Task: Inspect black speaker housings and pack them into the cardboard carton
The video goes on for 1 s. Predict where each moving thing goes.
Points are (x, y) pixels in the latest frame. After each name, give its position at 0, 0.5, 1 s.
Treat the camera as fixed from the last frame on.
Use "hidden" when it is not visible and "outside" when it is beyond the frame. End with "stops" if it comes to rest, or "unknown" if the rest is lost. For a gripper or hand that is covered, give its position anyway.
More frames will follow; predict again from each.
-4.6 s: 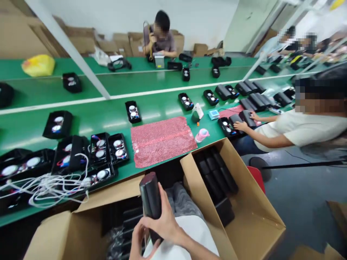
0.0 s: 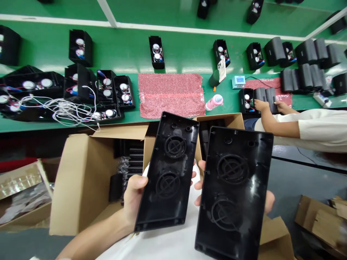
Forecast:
black speaker housing panel: hidden (180, 165) (186, 161)

